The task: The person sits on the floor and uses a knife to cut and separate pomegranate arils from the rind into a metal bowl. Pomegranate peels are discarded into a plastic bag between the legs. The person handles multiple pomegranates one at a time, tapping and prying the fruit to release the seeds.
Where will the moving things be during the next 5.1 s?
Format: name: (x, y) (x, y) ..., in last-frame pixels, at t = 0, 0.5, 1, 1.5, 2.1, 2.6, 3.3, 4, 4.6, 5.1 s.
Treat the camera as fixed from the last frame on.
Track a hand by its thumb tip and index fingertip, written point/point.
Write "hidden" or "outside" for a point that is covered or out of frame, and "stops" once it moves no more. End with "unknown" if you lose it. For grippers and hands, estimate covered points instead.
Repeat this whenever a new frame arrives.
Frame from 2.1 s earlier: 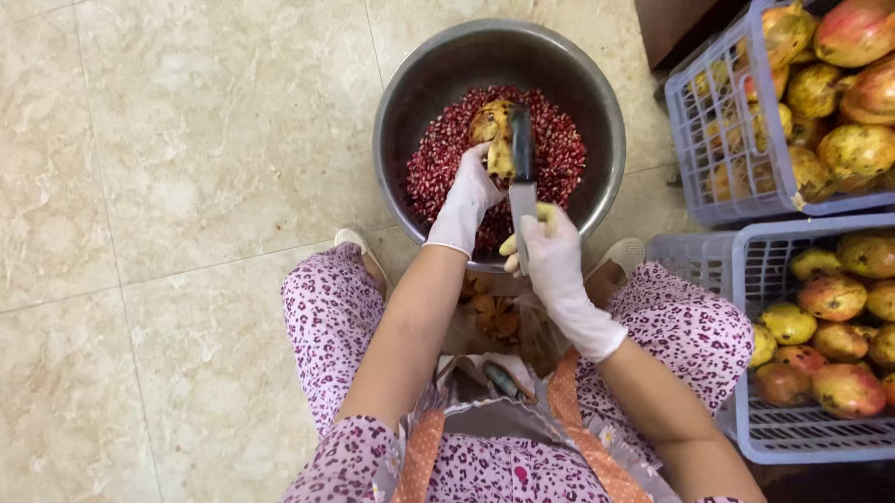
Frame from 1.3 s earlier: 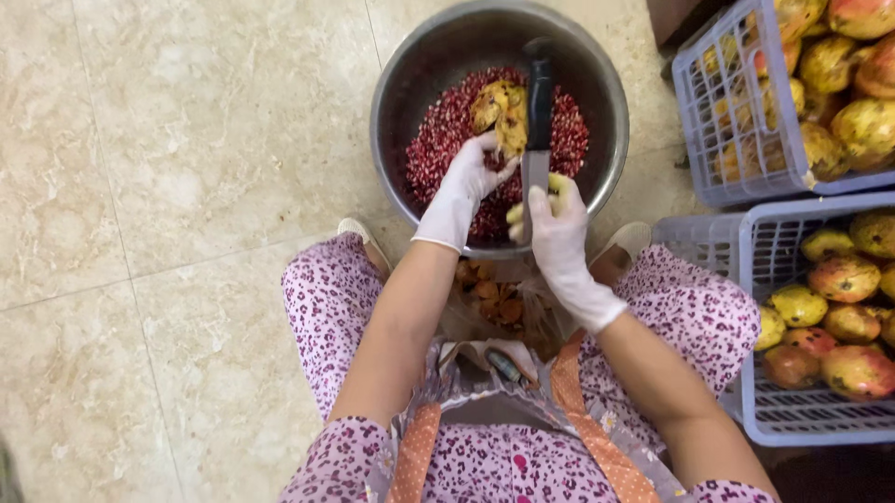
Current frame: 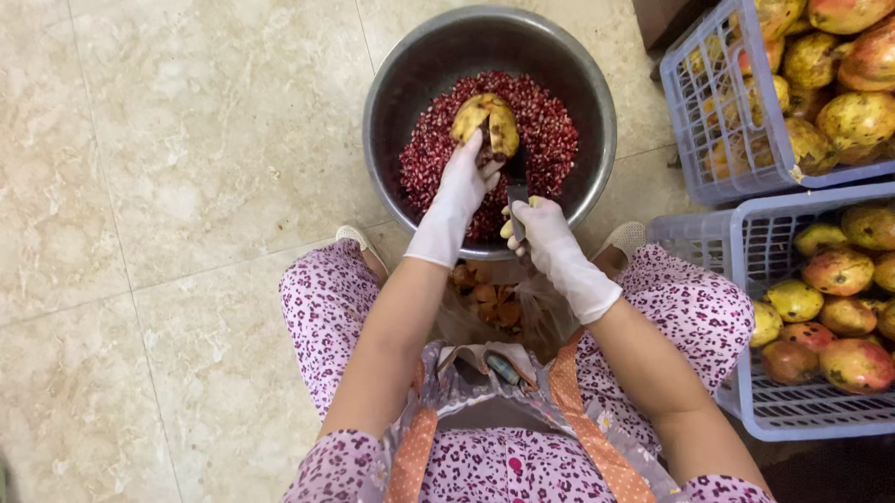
black-handled knife: (516, 184) (543, 156) (520, 164) (518, 164) (522, 152) (532, 148) (513, 164) (522, 167) (519, 167) (525, 163)
split-open yellow pomegranate: (485, 126) (481, 132) (481, 135) (481, 132) (491, 114) (495, 118) (485, 138) (482, 144) (480, 137) (483, 132)
left hand: (477, 134)/(484, 134) (475, 133)/(490, 127) (472, 135)/(488, 132) (477, 136)/(493, 130) (489, 152)/(494, 140) (494, 134)/(500, 136) (477, 137)/(485, 133) (477, 138)/(496, 136) (469, 138)/(489, 135) (470, 129)/(490, 129)
right hand: (521, 197)/(512, 207) (516, 197)/(506, 202) (511, 205)/(504, 207) (510, 204)/(502, 207) (520, 198)/(514, 200) (527, 192)/(517, 197) (523, 191)/(515, 198) (521, 200)/(510, 206) (508, 209)/(503, 212) (514, 204)/(505, 207)

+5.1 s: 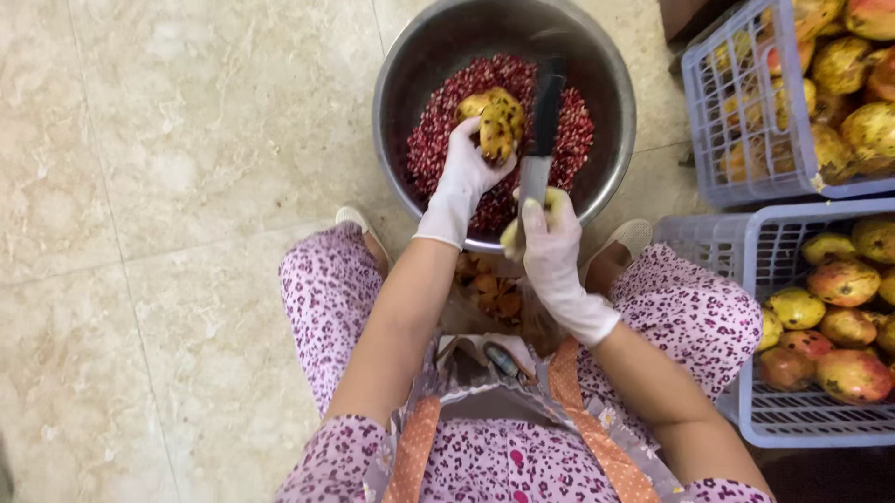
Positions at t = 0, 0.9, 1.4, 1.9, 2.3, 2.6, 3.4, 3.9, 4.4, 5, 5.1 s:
black-handled knife: (537, 156) (519, 171) (530, 165) (510, 164) (528, 153) (549, 140) (528, 157) (544, 160) (537, 154) (590, 120) (539, 148)
left hand: (478, 118)/(499, 118) (492, 138)/(500, 131) (494, 127)/(495, 120) (476, 135)/(482, 125) (479, 129)/(497, 123) (478, 133)/(501, 128) (480, 127)/(499, 122) (484, 124)/(497, 118) (503, 133)/(506, 132) (507, 126)/(508, 123) (501, 128)/(506, 122)
right hand: (523, 199)/(513, 201) (527, 197)/(515, 201) (547, 184)/(534, 184) (521, 197)/(508, 200) (527, 188)/(517, 198) (526, 191)/(513, 198) (527, 204)/(515, 206) (528, 205)/(522, 209) (541, 196)/(530, 197) (566, 175)/(556, 167) (554, 176)/(542, 172)

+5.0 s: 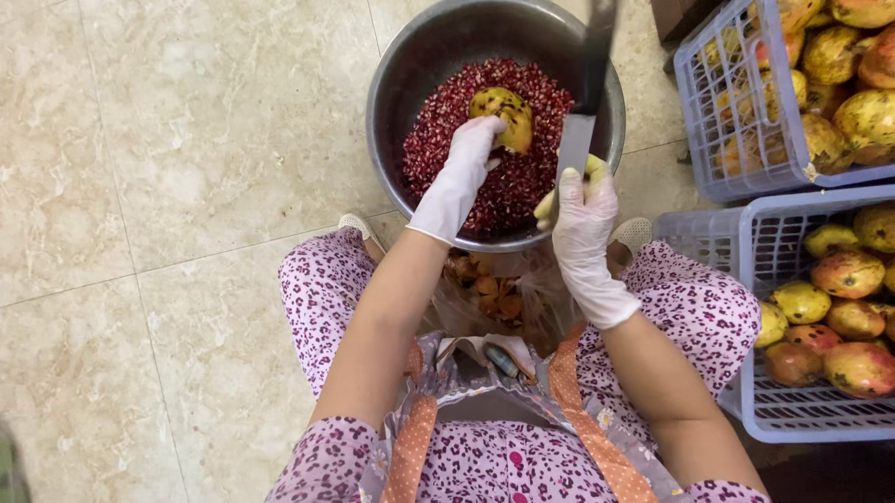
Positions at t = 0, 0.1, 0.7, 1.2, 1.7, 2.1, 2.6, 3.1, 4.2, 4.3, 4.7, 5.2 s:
black-handled knife: (580, 115) (531, 144) (532, 159) (519, 158) (514, 151) (511, 164) (512, 167) (516, 161) (592, 128) (541, 147) (536, 148) (635, 105)
split-open yellow pomegranate: (502, 119) (503, 114) (490, 135) (478, 134) (476, 121) (474, 134) (479, 126) (480, 123) (505, 131) (510, 113) (484, 125) (499, 126)
left hand: (503, 124)/(503, 121) (495, 126)/(501, 120) (465, 129)/(478, 112) (481, 126)/(495, 128) (473, 125)/(490, 122) (473, 127)/(490, 123) (478, 126)/(494, 115) (486, 131)/(495, 119) (477, 115)/(487, 79) (477, 109)/(480, 68) (466, 109)/(451, 65) (477, 124)/(484, 128)
right hand: (558, 169)/(549, 162) (546, 171)/(535, 167) (542, 184)/(527, 189) (535, 188)/(520, 190) (518, 197)/(512, 204) (515, 204)/(508, 209) (516, 205)/(507, 208) (524, 196)/(510, 202) (557, 184)/(543, 182) (539, 188)/(524, 190) (531, 195)/(512, 207) (580, 158)/(581, 152)

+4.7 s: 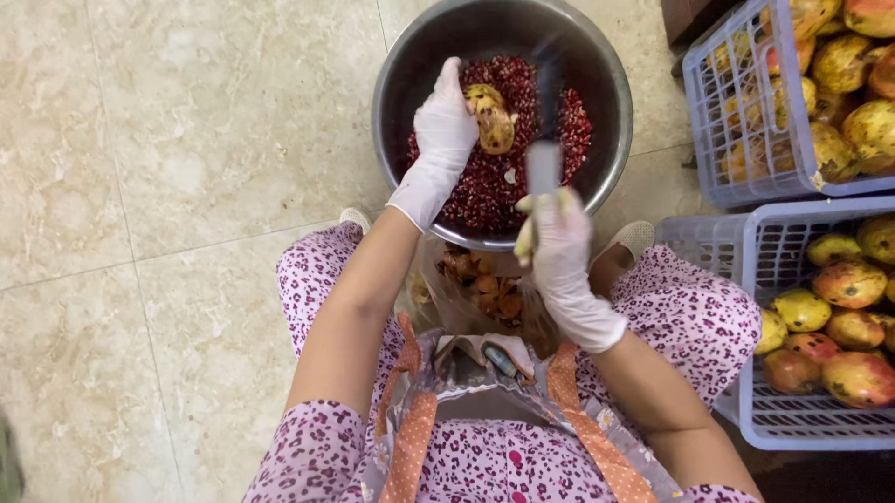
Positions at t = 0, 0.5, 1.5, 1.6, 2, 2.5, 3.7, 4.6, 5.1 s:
black-handled knife: (544, 142) (647, 101) (613, 185) (611, 183) (610, 179) (590, 191) (630, 141) (577, 198) (627, 211)
split-open yellow pomegranate: (489, 119) (503, 120) (488, 160) (488, 160) (486, 161) (497, 174) (503, 180) (505, 194) (501, 163)
left hand: (472, 101)/(458, 56) (483, 118)/(490, 121) (483, 149)/(498, 147) (483, 149)/(499, 147) (483, 151)/(499, 149) (494, 148)/(496, 145) (481, 136)/(491, 132) (487, 141)/(516, 154) (463, 187)/(510, 125)
right hand: (537, 191)/(518, 203) (589, 155)/(589, 148) (546, 169)/(550, 162) (543, 171)/(543, 159) (548, 163)/(548, 158) (534, 163)/(540, 160) (576, 144)/(572, 138) (531, 164)/(533, 159) (557, 178)/(562, 166)

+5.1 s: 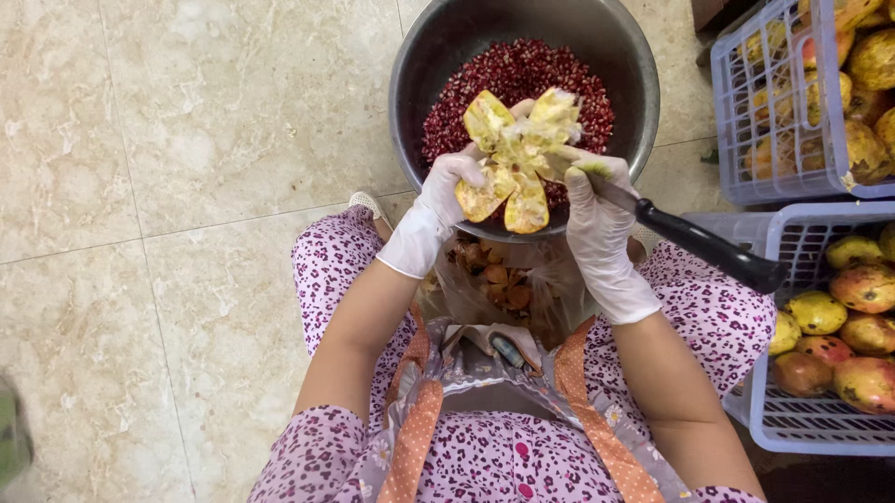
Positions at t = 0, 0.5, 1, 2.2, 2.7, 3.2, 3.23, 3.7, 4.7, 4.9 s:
black-handled knife: (642, 210) (750, 194) (660, 169) (628, 174) (581, 179) (576, 181) (575, 180) (569, 143) stops
split-open yellow pomegranate: (517, 156) (501, 287) (474, 262) stops
left hand: (474, 180)/(525, 117) (497, 259)/(511, 261) (467, 291)/(462, 283) (527, 115)/(528, 106) (527, 103)/(528, 103) (511, 112)/(510, 109) (512, 110)/(509, 109) (508, 214)/(507, 219) (571, 237)/(580, 232) (572, 234)/(580, 231)
right hand: (571, 174)/(576, 162) (680, 142)/(678, 139) (628, 130)/(618, 107) (605, 157)/(617, 124) (566, 195)/(589, 161) (557, 200)/(578, 160) (558, 199)/(578, 158) (561, 186)/(576, 144) (686, 293)/(725, 263) (690, 293)/(723, 269)

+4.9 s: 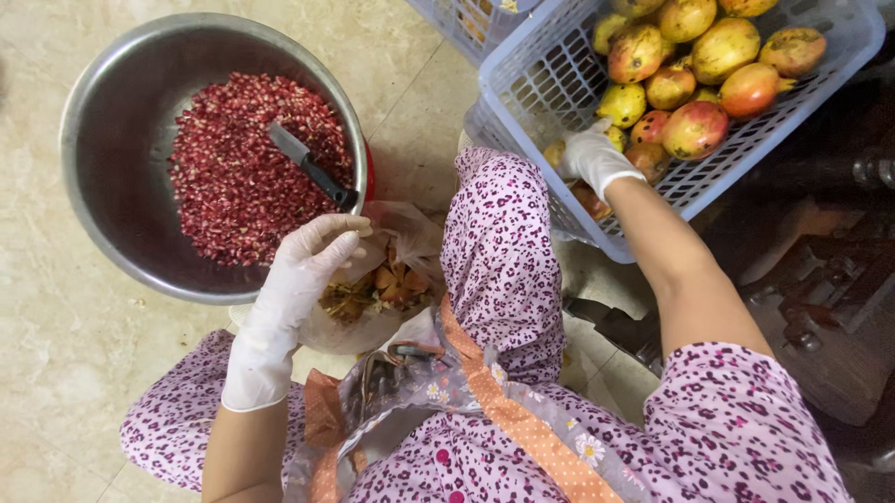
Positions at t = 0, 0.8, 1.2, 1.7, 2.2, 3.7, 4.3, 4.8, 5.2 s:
black-handled knife: (305, 159) (305, 159) (305, 159) (305, 159) (305, 159) (344, 146) (327, 213) (337, 219) (345, 224)
pale yellow pomegranate: (558, 156) (403, 168) (379, 201) (437, 241) (259, 228) (240, 207) (256, 206) stops
orange-yellow pomegranate: (592, 201) (592, 201) (586, 190) (451, 157) (186, 198) (164, 138) stops
left hand: (353, 239)/(366, 227) (358, 128)/(411, 122) (330, 149)/(385, 158) (391, 154)/(478, 155) (204, 207)/(252, 182) (204, 213)/(242, 185) (221, 212)/(247, 175) (286, 222)/(235, 173) (290, 218)/(228, 178)
right hand: (549, 178)/(563, 137) (549, 126)/(569, 98) (566, 171)/(596, 130) (555, 112)/(537, 61) (591, 138)/(587, 124) (330, 161)/(325, 107) (319, 218)/(277, 188) (307, 213)/(289, 176) (297, 214)/(288, 174)

